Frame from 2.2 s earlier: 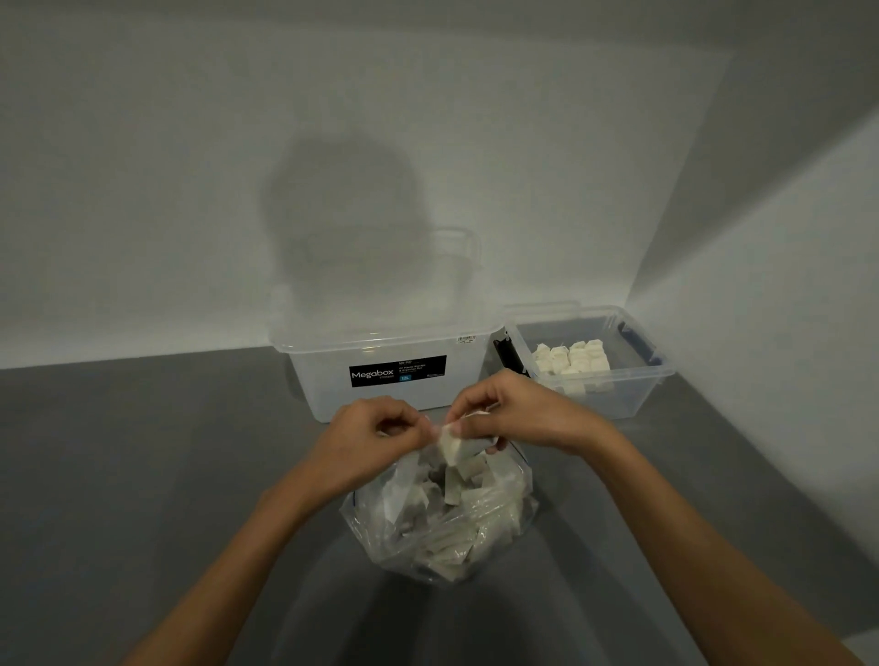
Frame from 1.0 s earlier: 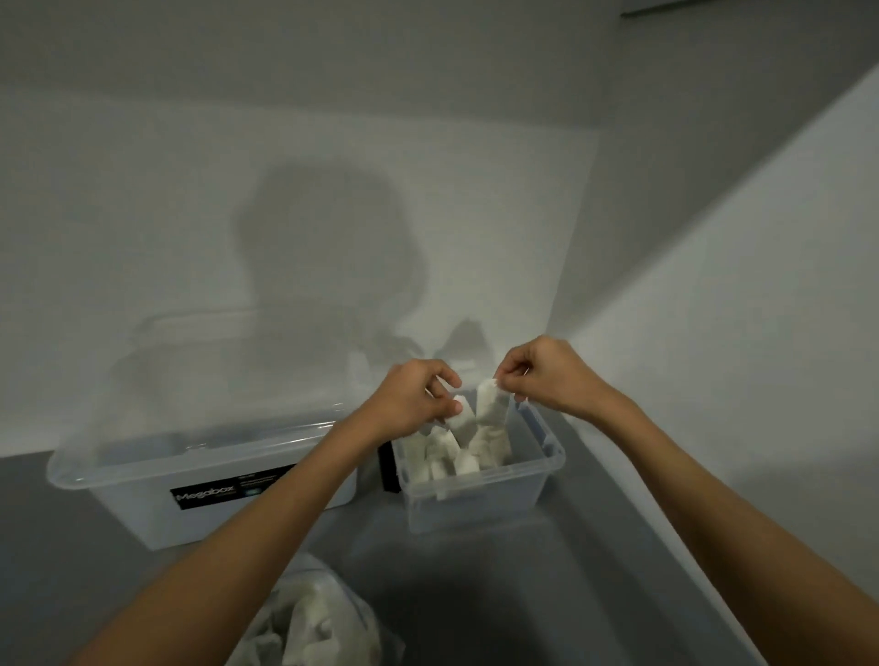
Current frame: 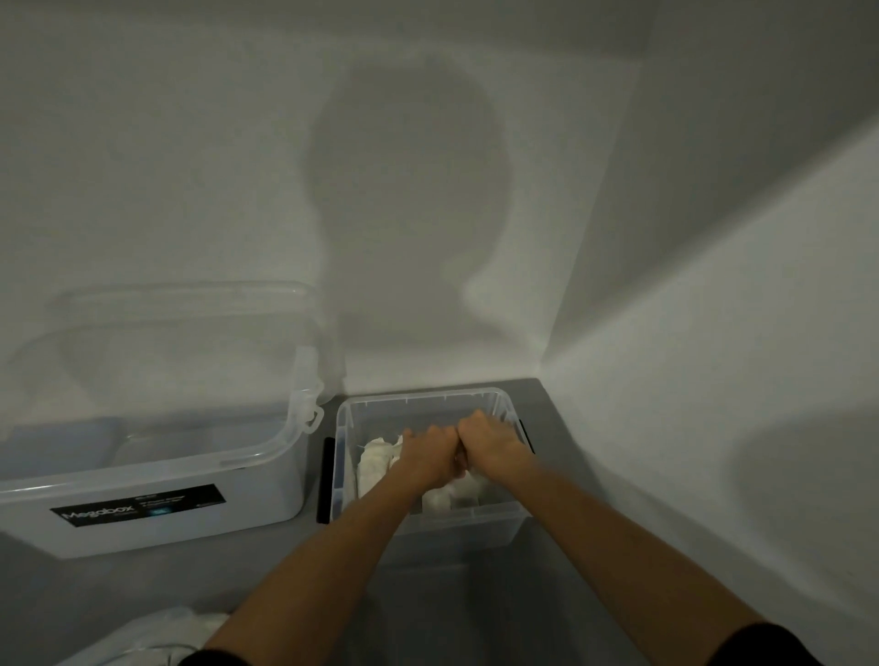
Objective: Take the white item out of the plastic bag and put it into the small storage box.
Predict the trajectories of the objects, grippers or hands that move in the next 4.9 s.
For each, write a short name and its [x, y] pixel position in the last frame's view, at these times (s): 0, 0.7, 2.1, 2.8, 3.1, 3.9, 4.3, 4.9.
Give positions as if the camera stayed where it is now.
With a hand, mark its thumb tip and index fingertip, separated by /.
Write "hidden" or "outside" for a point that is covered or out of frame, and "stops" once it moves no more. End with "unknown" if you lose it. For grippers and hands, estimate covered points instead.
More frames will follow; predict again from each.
clear plastic zip bag: [151, 643] [151, 643] outside [122, 665] stops
small white sachet: hidden hidden hidden outside [79, 660] [166, 547] [320, 483] [474, 482]
small white sachet: hidden hidden hidden hidden outside [192, 625] [391, 520] [525, 435]
left hand: [458, 458]/[454, 449] [427, 420]/[439, 420] outside outside outside/[50, 658] [143, 557]/[141, 531] [345, 451]/[349, 452] [482, 462]/[488, 458]
right hand: [469, 442]/[469, 444] [465, 395]/[462, 389] outside outside outside/[81, 651] [173, 573]/[178, 562] [376, 478]/[371, 473] [521, 409]/[519, 402]

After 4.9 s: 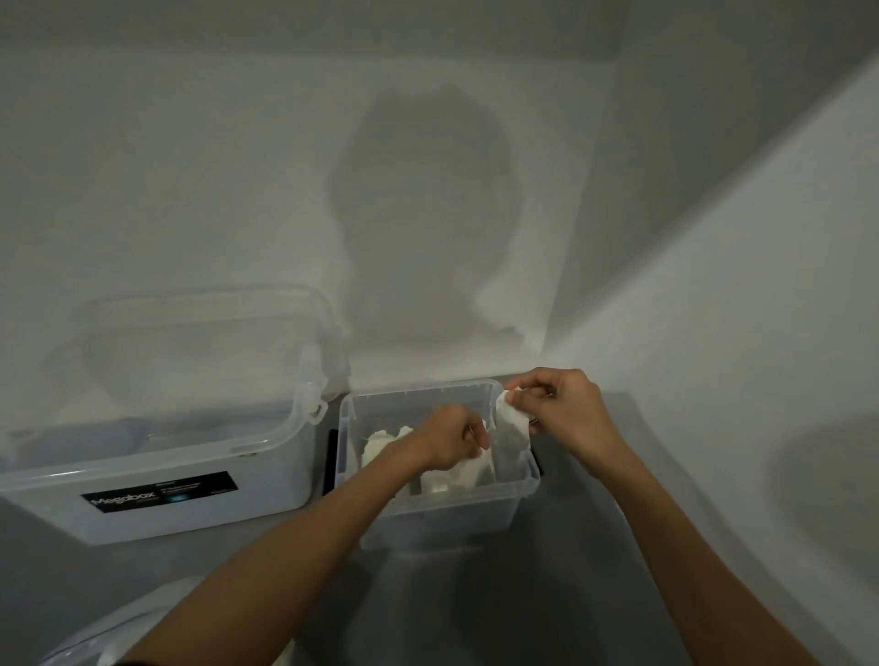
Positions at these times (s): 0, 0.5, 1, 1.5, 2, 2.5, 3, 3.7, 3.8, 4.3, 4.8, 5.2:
small white sachet: [512, 420] [521, 425] [505, 411] [496, 404] [491, 391] [485, 409] [479, 427] [461, 469] [462, 473] [466, 472] hidden hidden
small white sachet: hidden hidden hidden hidden [474, 430] [465, 447] [438, 437] [429, 480] [433, 481] [432, 480] hidden hidden
left hand: [476, 450]/[482, 445] [489, 449]/[486, 447] [509, 408]/[500, 390] [498, 395]/[491, 390] [470, 416]/[475, 411] [476, 438]/[479, 434] [427, 422]/[428, 414] [422, 481]/[426, 463] [424, 480]/[429, 461] [419, 473]/[420, 461] [360, 442]/[366, 433] [88, 588]/[96, 586]
right hand: [508, 396]/[506, 389] [517, 401]/[516, 397] [506, 393]/[501, 390] [499, 390]/[494, 390] [504, 410]/[497, 388] [479, 392]/[473, 379] [485, 400]/[476, 406] [465, 450]/[459, 452] [464, 450]/[459, 454] [470, 440]/[469, 455] [385, 404]/[384, 414] [117, 565]/[114, 581]

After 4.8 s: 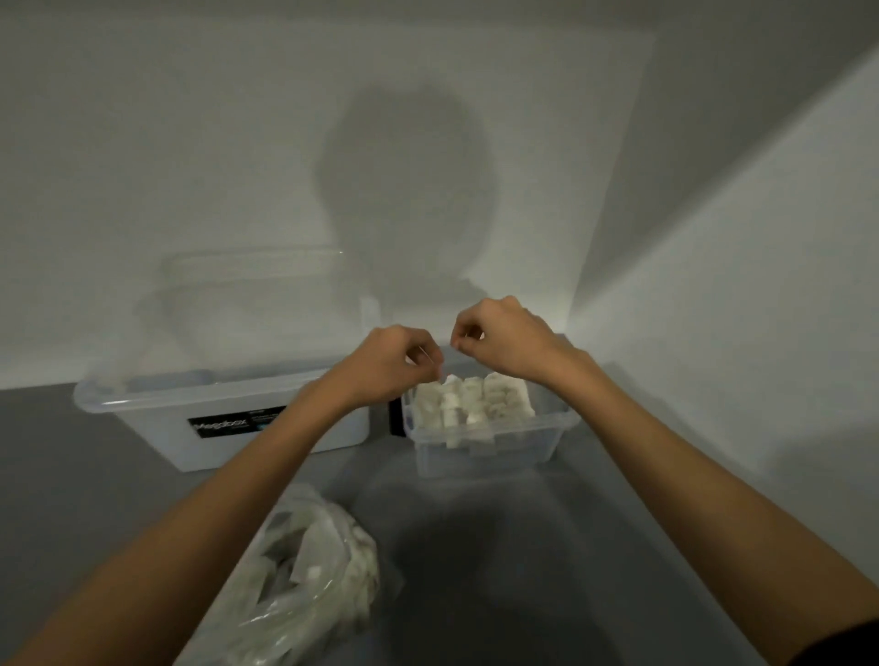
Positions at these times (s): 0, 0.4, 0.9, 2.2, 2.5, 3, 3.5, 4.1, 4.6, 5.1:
clear plastic zip bag: [295, 584] [295, 584] [299, 577] [268, 567] stops
small white sachet: hidden hidden hidden hidden hidden [234, 522] [381, 461] [488, 358] [464, 416] [458, 418]
small white sachet: hidden hidden hidden [108, 574] [110, 578] [95, 561] [270, 516] [470, 380] [449, 366] [437, 367]
small white sachet: hidden hidden hidden [180, 519] [177, 522] [171, 507] [310, 461] [441, 367] [413, 368] [399, 371]
left hand: [438, 369]/[440, 363] [228, 476]/[234, 475] [220, 561]/[220, 528] [207, 528]/[203, 520] [199, 533]/[205, 513] [197, 509]/[200, 501] [344, 475]/[345, 454] [470, 373]/[464, 371] [437, 369]/[433, 365] [425, 372]/[418, 367]
right hand: [459, 336]/[456, 346] [260, 451]/[257, 465] [249, 590]/[267, 557] [281, 546]/[279, 552] [284, 549]/[291, 547] [272, 537]/[276, 480] [395, 464]/[388, 448] [483, 345]/[482, 346] [468, 418]/[460, 414] [443, 370]/[442, 376]

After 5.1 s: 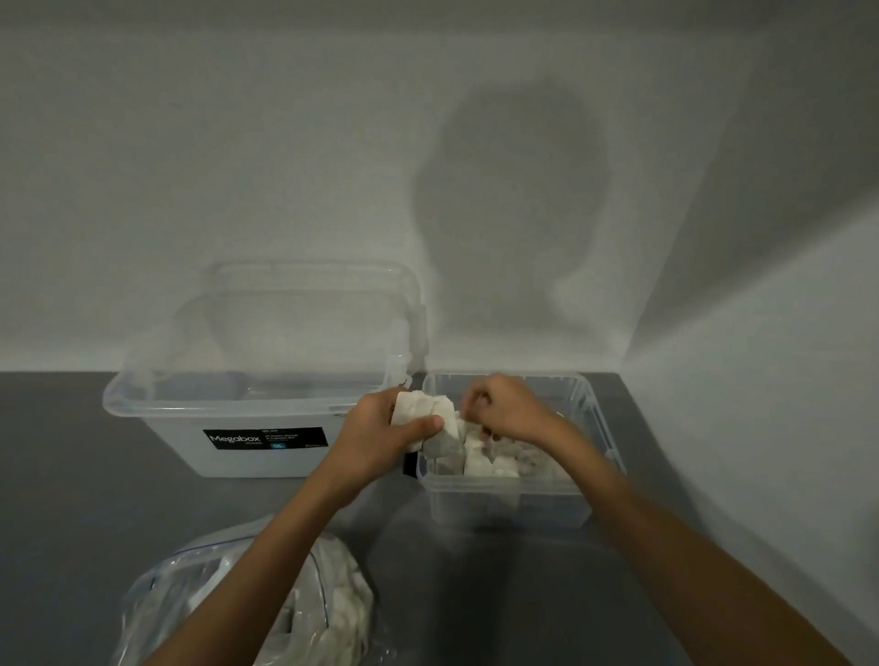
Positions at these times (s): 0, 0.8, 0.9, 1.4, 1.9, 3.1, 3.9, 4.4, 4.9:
small white sachet: [442, 423] [453, 458] [450, 460] [451, 457] [451, 457] [451, 457] hidden hidden hidden
small white sachet: [412, 411] [410, 408] [409, 408] [423, 415] [453, 400] [477, 401] [456, 463] [475, 461] hidden
left hand: [441, 415]/[435, 408] [426, 390]/[439, 412] [424, 389]/[439, 413] [442, 402]/[449, 425] [475, 417]/[475, 403] [475, 413]/[472, 404] [446, 418]/[452, 415] [436, 420]/[444, 414] [322, 477]/[334, 469]
right hand: [467, 409]/[465, 416] [460, 450]/[456, 449] [454, 456]/[450, 454] [453, 410]/[455, 418] [456, 376]/[456, 379] [478, 403]/[468, 384] [454, 472]/[445, 458] [465, 424]/[467, 419] [339, 446]/[338, 443]

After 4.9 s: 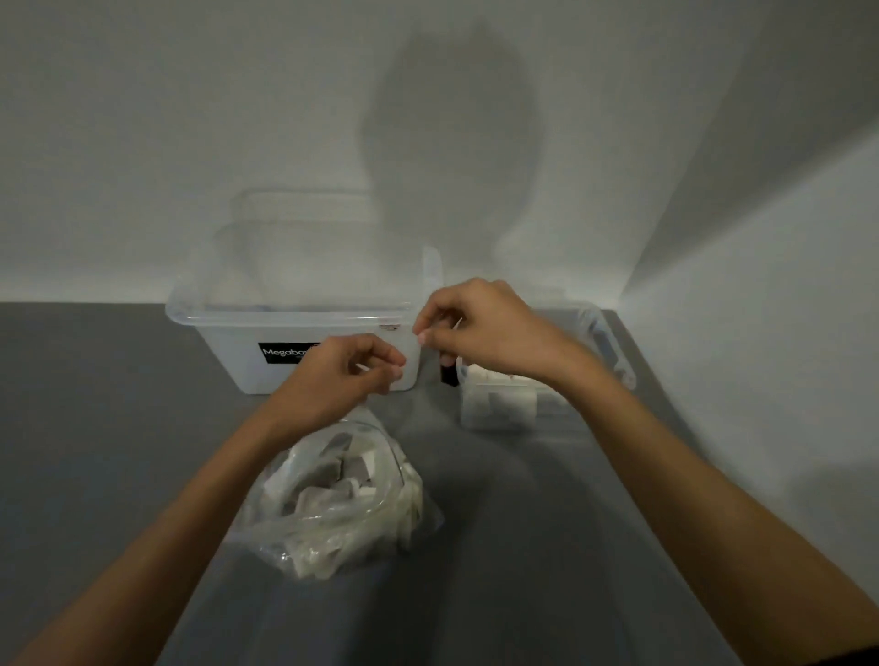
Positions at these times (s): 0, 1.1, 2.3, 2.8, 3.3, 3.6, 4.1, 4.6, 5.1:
small white sachet: hidden hidden [286, 390] [300, 404] [298, 420] [269, 412] [363, 417] [494, 340] [519, 358]
small white sachet: hidden hidden [353, 427] [345, 433] [353, 421] [352, 409] [395, 370] [533, 337] [567, 347]
left hand: [398, 367]/[406, 361] [287, 530]/[309, 498] [277, 402]/[276, 404] [313, 434]/[322, 421] [281, 379]/[310, 361] [281, 373]/[284, 360] [369, 383]/[379, 389] [533, 328]/[522, 327] [520, 341]/[526, 331]
right hand: [420, 334]/[416, 334] [331, 523]/[334, 513] [352, 423]/[360, 415] [324, 403]/[326, 396] [329, 402]/[322, 403] [353, 395]/[341, 366] [402, 368]/[405, 345] [525, 304]/[523, 305] [564, 319]/[558, 325]

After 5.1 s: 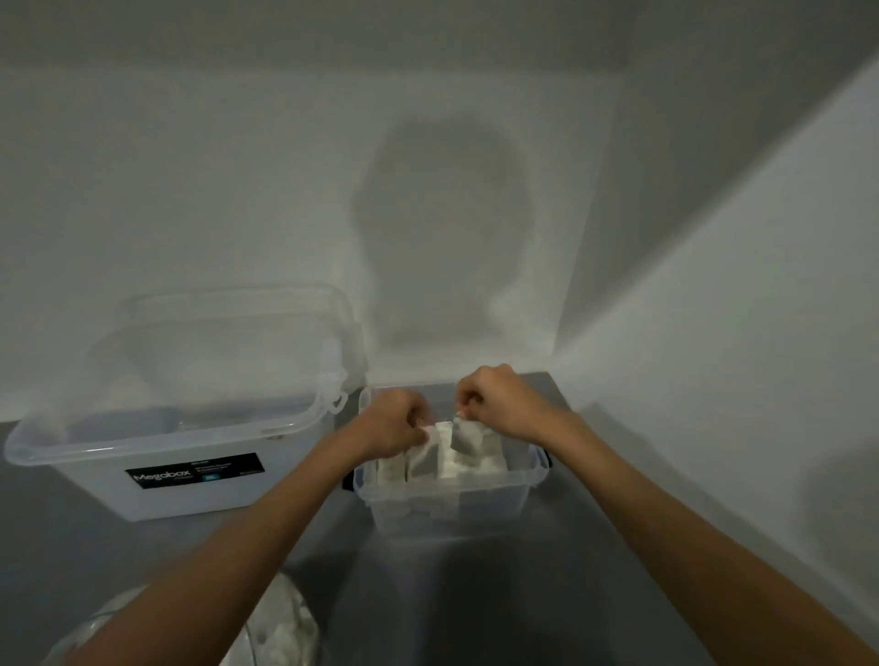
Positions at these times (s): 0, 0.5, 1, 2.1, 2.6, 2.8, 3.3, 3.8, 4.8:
small white sachet: [423, 453] [395, 478] [394, 480] hidden hidden hidden hidden hidden hidden
small white sachet: [468, 438] [427, 476] [425, 473] hidden hidden hidden hidden hidden hidden
small white sachet: hidden hidden hidden hidden [134, 665] [118, 640] [86, 631] [70, 616] [437, 436]
small white sachet: hidden hidden hidden hidden hidden hidden outside [119, 662] [468, 435]
left hand: [422, 434]/[429, 422] [400, 457]/[399, 447] [394, 439]/[394, 434] outside/[182, 659] outside/[151, 654] [109, 637]/[117, 621] [75, 619]/[87, 634] [57, 608]/[61, 571] [441, 425]/[438, 424]
right hand: [463, 408]/[458, 414] [421, 472]/[422, 468] [426, 457]/[422, 461] [194, 653]/[189, 663] [144, 626]/[151, 656] [135, 613]/[130, 650] outside/[181, 644] [119, 652]/[106, 618] [479, 415]/[471, 421]

